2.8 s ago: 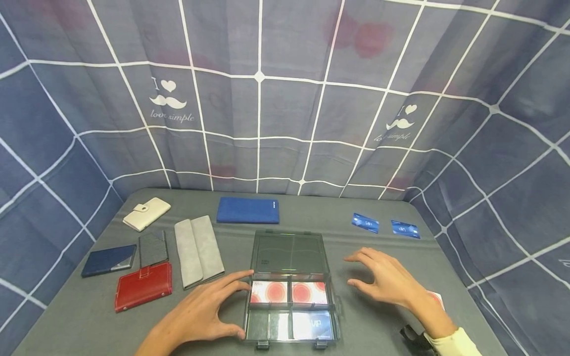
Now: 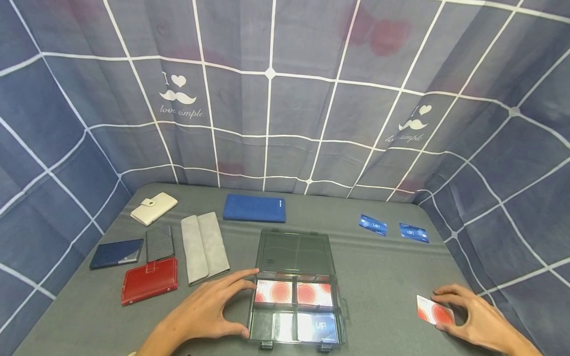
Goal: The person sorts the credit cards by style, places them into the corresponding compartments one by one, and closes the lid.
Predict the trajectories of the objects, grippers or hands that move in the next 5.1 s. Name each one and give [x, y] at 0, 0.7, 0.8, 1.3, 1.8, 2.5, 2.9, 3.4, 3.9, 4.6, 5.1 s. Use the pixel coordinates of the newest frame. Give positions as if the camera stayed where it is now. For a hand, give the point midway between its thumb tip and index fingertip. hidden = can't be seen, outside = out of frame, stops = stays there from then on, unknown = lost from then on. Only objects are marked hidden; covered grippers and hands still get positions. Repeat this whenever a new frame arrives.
red and white card: [435, 311] [435, 311] [431, 308] [397, 288] [358, 279] [310, 279] [291, 283] [279, 287] [271, 287] [271, 287] [274, 292]
right hand: [435, 319] [437, 319] [434, 316] [399, 293] [359, 284] [307, 284] [288, 287] [277, 290] [275, 291] [273, 291] [284, 276]

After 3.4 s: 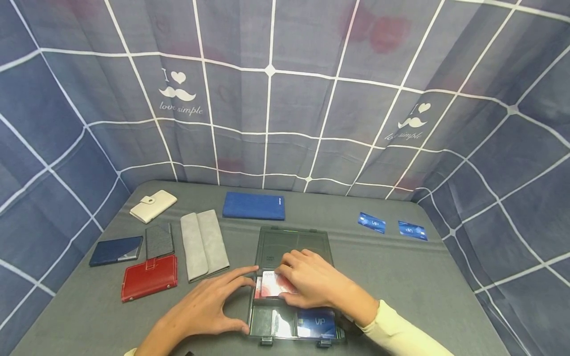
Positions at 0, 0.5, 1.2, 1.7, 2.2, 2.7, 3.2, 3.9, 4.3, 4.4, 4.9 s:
blue VIP card: [372, 222] [372, 222] [372, 222] [372, 222] [372, 222] [369, 223] [374, 223] [373, 223] [373, 226] [372, 227] [355, 233]
right hand: [277, 287] [275, 288] [273, 288] [284, 273] [325, 238] [358, 225] [376, 225] [380, 228] [381, 232] [381, 233] [364, 238]

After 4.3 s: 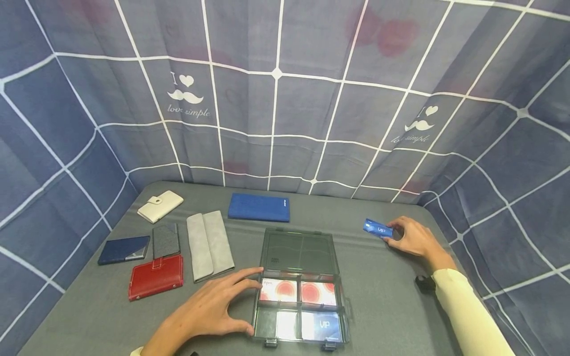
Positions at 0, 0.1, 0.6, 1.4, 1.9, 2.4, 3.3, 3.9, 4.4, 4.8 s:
blue VIP card: [379, 229] [378, 230] [360, 236] [354, 248] [328, 261] [297, 296] [277, 319] [275, 319] stops
right hand: [387, 235] [386, 236] [369, 241] [361, 252] [337, 265] [306, 299] [284, 323] [279, 327] [285, 323] [311, 285]

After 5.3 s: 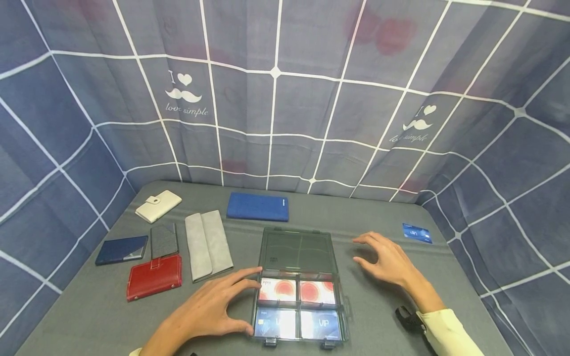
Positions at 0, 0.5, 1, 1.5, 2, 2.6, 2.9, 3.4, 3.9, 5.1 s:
blue VIP card: [417, 233] [417, 233] [418, 233] [417, 233] [417, 236] [401, 239] [383, 238] [347, 253] [315, 280] [278, 321]
right hand: [354, 253] [393, 240] [417, 234] [421, 237] [423, 242] [404, 243] [385, 242] [350, 256] [318, 283] [281, 325]

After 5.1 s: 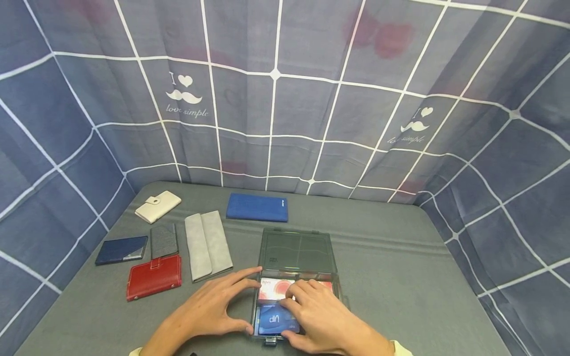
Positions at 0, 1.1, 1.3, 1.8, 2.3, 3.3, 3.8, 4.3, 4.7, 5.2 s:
left hand: [255, 313] [255, 312] [257, 298] [255, 253] [259, 240] [258, 270] [258, 325] [260, 322] [264, 322] [266, 323]
right hand: [281, 324] [275, 329] [284, 310] [334, 253] [337, 248] [350, 280] [345, 318] [342, 324] stops

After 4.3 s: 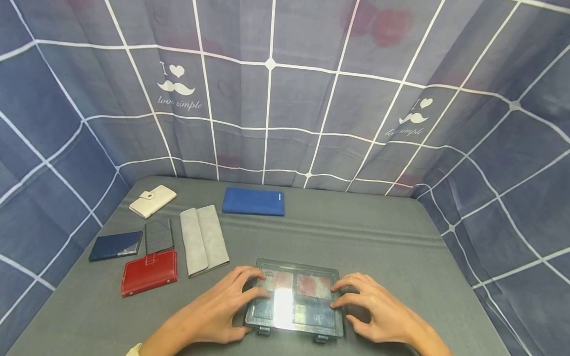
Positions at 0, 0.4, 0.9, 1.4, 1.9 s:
left hand: [257, 317] [261, 317] [263, 318] [270, 320] unknown
right hand: [338, 318] [338, 322] [337, 322] [329, 330] unknown

